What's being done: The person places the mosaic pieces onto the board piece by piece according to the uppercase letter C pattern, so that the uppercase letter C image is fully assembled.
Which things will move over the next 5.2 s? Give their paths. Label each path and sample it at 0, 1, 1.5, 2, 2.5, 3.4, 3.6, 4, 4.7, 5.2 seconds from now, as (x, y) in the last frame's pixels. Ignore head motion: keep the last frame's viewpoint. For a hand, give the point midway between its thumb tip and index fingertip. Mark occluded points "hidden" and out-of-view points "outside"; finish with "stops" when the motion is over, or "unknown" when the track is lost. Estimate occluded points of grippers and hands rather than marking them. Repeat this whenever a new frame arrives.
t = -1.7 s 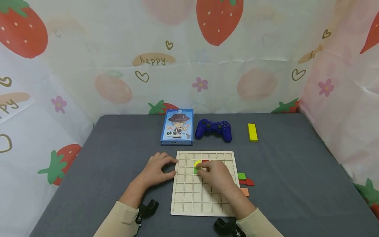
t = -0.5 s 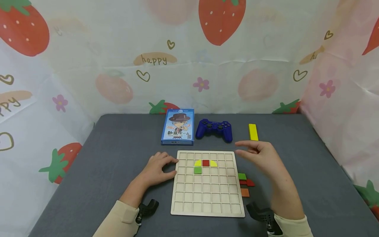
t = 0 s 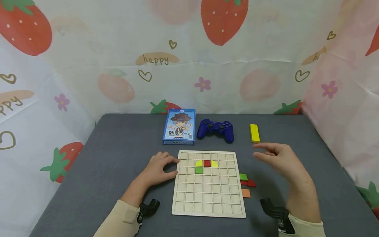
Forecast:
green square mosaic tile: (243, 177) (243, 177) (243, 176) (246, 171) (246, 161) (215, 159) (210, 162) (203, 172) (199, 178) (198, 178)
right hand: (246, 148) (240, 171) (239, 174) (242, 168) (242, 158) (214, 158) (210, 161) (202, 170) (197, 176) (197, 175)

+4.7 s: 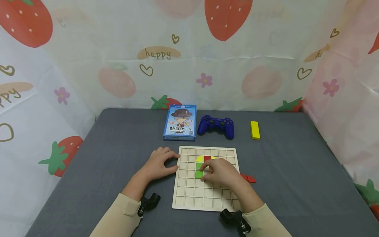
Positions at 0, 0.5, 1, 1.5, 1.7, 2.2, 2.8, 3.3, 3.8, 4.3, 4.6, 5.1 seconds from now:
red quarter-circle mosaic tile: (244, 177) (244, 177) (244, 177) (244, 177) (244, 177) (244, 177) (242, 167) (242, 161) (244, 159) (244, 157) (243, 151) (239, 146)
right hand: (198, 172) (198, 171) (211, 159) (227, 155) (231, 156) (235, 167) (236, 167) (237, 158) (241, 156) (239, 155) (238, 150) (235, 147)

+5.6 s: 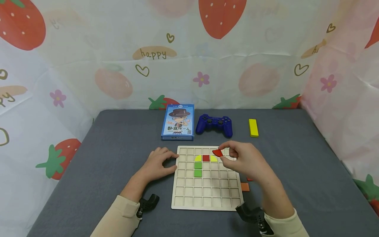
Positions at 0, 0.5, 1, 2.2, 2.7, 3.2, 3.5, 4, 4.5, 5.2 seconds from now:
red quarter-circle mosaic tile: (217, 153) (205, 163) (197, 179) (198, 182) stops
orange square mosaic tile: (245, 187) (245, 187) (245, 187) (245, 187) (245, 187) (245, 187) (245, 187) (246, 188) (246, 173) (222, 164)
right hand: (216, 153) (204, 163) (196, 177) (198, 178) (218, 180) (234, 179) (242, 184) (242, 183) (241, 171) (219, 162)

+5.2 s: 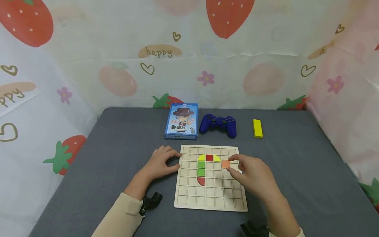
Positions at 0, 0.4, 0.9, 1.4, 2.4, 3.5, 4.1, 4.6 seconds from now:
orange square mosaic tile: (226, 164) (211, 171) (208, 181) stops
red quarter-circle mosaic tile: (254, 178) (254, 178) (254, 178) (254, 178) (254, 178) (254, 178) (249, 177) (250, 171)
right hand: (223, 162) (210, 169) (207, 177) (208, 178) (217, 169) (252, 168) (240, 172) (242, 167)

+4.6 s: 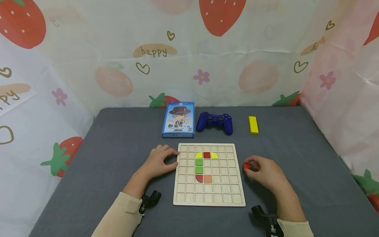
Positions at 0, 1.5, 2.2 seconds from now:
red quarter-circle mosaic tile: (247, 166) (216, 179) hidden
right hand: (239, 164) (210, 176) unknown

